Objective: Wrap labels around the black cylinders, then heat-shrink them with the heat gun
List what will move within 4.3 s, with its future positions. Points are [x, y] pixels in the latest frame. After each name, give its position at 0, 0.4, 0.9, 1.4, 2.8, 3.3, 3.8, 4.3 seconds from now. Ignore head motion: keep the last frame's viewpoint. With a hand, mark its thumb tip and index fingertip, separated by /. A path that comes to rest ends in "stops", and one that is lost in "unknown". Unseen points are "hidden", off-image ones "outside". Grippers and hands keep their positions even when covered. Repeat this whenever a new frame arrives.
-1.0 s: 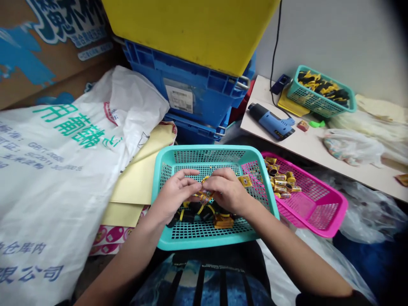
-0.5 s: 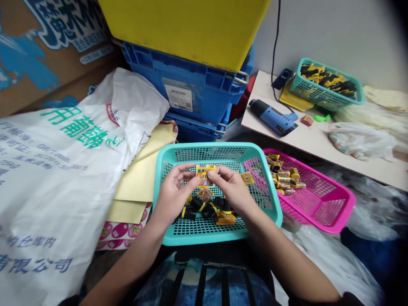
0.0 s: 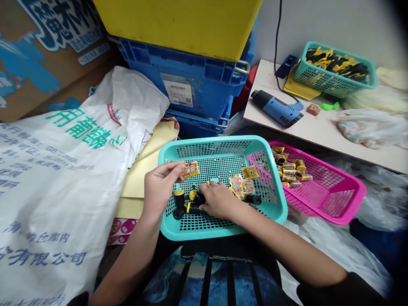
teal plastic basket: [222, 187] [222, 187] [222, 187] [222, 187] hidden [224, 166] [227, 168] [227, 168]
yellow printed label sleeve: [189, 170] [185, 170] [196, 173] [199, 178] hidden hidden hidden hidden
black cylinder with yellow cap: [200, 198] [210, 177] [211, 174] [207, 178] hidden hidden hidden hidden
yellow printed label sleeve: hidden hidden hidden hidden hidden hidden [232, 178] [211, 158]
left hand: [185, 164]/[183, 163] [179, 165]/[179, 167] [190, 167]/[191, 169] [208, 183]/[204, 171] unknown
right hand: [201, 205]/[201, 194] [211, 184]/[207, 173] [215, 179]/[211, 170] [215, 177]/[206, 168] [292, 161]/[293, 156] [230, 167]/[228, 164] [229, 166]/[228, 165] [218, 145]/[214, 161]

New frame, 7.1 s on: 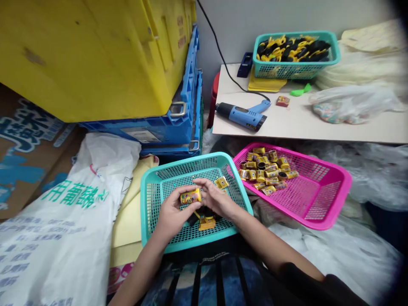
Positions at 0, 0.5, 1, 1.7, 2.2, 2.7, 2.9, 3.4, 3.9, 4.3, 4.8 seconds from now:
yellow printed label sleeve: [189, 196] [188, 208] [270, 172] hidden hidden hidden hidden hidden hidden hidden hidden
black cylinder with yellow cap: [194, 196] [193, 207] [272, 172] hidden hidden hidden hidden hidden hidden hidden hidden
yellow printed label sleeve: hidden hidden hidden [211, 191] [189, 185] [186, 183] [165, 187] [157, 194] [173, 196] [177, 195] [171, 198]
black cylinder with yellow cap: hidden hidden hidden hidden hidden hidden [162, 216] [171, 197] [179, 191] [182, 192] [176, 195]
left hand: [199, 203]/[196, 190] [198, 212]/[198, 199] [184, 194]/[187, 183] [177, 199]/[183, 195] [195, 189]/[189, 185] [187, 188]/[180, 176] [164, 185]/[162, 179] [152, 194]/[153, 192] [169, 195]/[172, 189] [175, 196]/[177, 190] [182, 199]/[180, 189]
right hand: [206, 190]/[194, 185] [199, 202]/[189, 197] [250, 175]/[257, 165] [211, 186]/[212, 187] [190, 182]/[188, 176] [184, 183]/[192, 189] [178, 182]/[177, 192] [173, 206]/[170, 194] [186, 195]/[190, 185] [184, 199]/[187, 188] [184, 191]/[177, 185]

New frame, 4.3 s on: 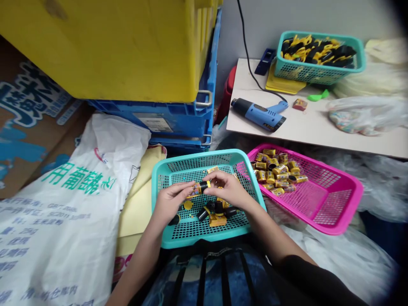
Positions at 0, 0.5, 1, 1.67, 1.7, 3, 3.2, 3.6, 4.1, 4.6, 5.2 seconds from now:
black cylinder with yellow cap: hidden hidden hidden hidden hidden [197, 197] [203, 193] [218, 199] [227, 196] [239, 184] [240, 186]
yellow printed label sleeve: [214, 171] [214, 171] [214, 171] [214, 171] [214, 171] [214, 171] [214, 171] [214, 171] [215, 172] [223, 179] [222, 180]
left hand: [192, 190]/[194, 184] [202, 193]/[199, 183] [209, 199]/[206, 189] [202, 189]/[201, 173] [203, 189]/[201, 172] [189, 190]/[190, 185] [203, 197]/[199, 190] [214, 177]/[214, 179] [214, 175]/[216, 178] [223, 176]/[219, 177] [222, 177]/[217, 175]
right hand: [203, 193]/[204, 182] [206, 185]/[195, 179] [207, 191]/[195, 186] [202, 204]/[200, 185] [206, 204]/[205, 185] [192, 209]/[193, 194] [202, 206]/[201, 189] [216, 206]/[215, 195] [229, 200]/[226, 192] [228, 178]/[227, 184] [240, 172]/[235, 182]

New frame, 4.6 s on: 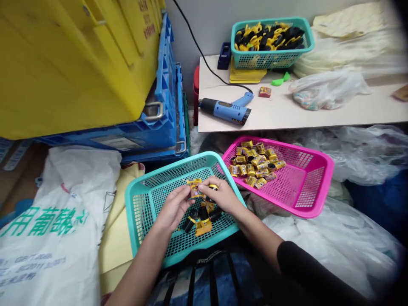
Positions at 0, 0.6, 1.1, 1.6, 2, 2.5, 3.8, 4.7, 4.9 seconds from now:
black cylinder with yellow cap: [212, 190] [211, 192] [204, 187] [200, 191] [202, 196] [199, 194] hidden hidden hidden
yellow printed label sleeve: [195, 188] [194, 190] [191, 191] [191, 193] [193, 198] [191, 196] hidden hidden hidden
left hand: [191, 187]/[192, 186] [191, 187]/[189, 185] [188, 186]/[188, 184] [201, 197]/[197, 188] [205, 202]/[200, 191] [198, 196]/[198, 188] [182, 195]/[185, 190] [186, 192]/[189, 191] [186, 193]/[189, 192]
right hand: [198, 187]/[201, 191] [208, 178]/[207, 188] [207, 187]/[206, 181] [202, 195]/[203, 186] [206, 189]/[196, 191] [211, 188]/[199, 184] [200, 185]/[203, 186] [202, 185]/[203, 183] [203, 185]/[203, 182]

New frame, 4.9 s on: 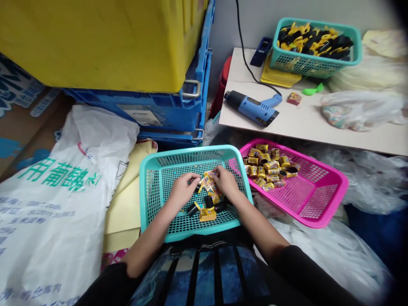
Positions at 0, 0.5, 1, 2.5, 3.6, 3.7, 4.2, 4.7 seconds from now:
yellow printed label sleeve: [210, 176] [209, 173] [208, 171] [187, 177] [199, 181] [199, 181] [200, 183] [204, 187]
black cylinder with yellow cap: hidden hidden hidden [202, 172] [208, 182] [209, 180] [208, 182] [211, 186]
left hand: [198, 179]/[201, 179] [200, 179]/[200, 176] [203, 173]/[201, 173] [186, 176]/[188, 172] [209, 187]/[206, 176] [210, 187]/[207, 176] [212, 190]/[207, 177] [215, 193]/[210, 178]
right hand: [212, 176]/[213, 173] [210, 173]/[210, 169] [208, 175]/[215, 183] [205, 180]/[205, 167] [215, 174]/[199, 172] [214, 175]/[199, 174] [213, 183]/[201, 177] [212, 186]/[204, 176]

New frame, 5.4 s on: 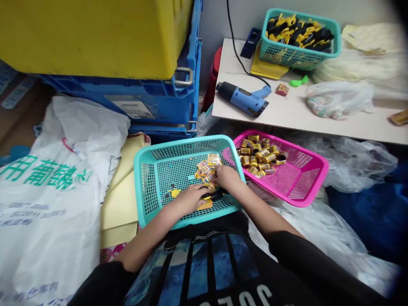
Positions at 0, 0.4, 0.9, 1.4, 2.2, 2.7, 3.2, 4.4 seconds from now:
yellow printed label sleeve: hidden [211, 167] [215, 156] [205, 161] [192, 169] [197, 169] [195, 170] [198, 171]
black cylinder with yellow cap: hidden hidden hidden hidden [209, 162] [205, 168] [204, 170] [206, 162]
left hand: [204, 201]/[213, 192] [201, 177]/[200, 176] [203, 165]/[198, 157] [205, 166]/[200, 154] [189, 170]/[190, 166] [195, 171]/[195, 164] [204, 175]/[201, 165] [200, 173]/[196, 162]
right hand: [214, 178]/[215, 176] [208, 172]/[211, 171] [211, 158]/[209, 160] [205, 157]/[206, 164] [215, 163]/[212, 158] [207, 169]/[204, 164] [208, 165]/[198, 165] [208, 170]/[207, 159]

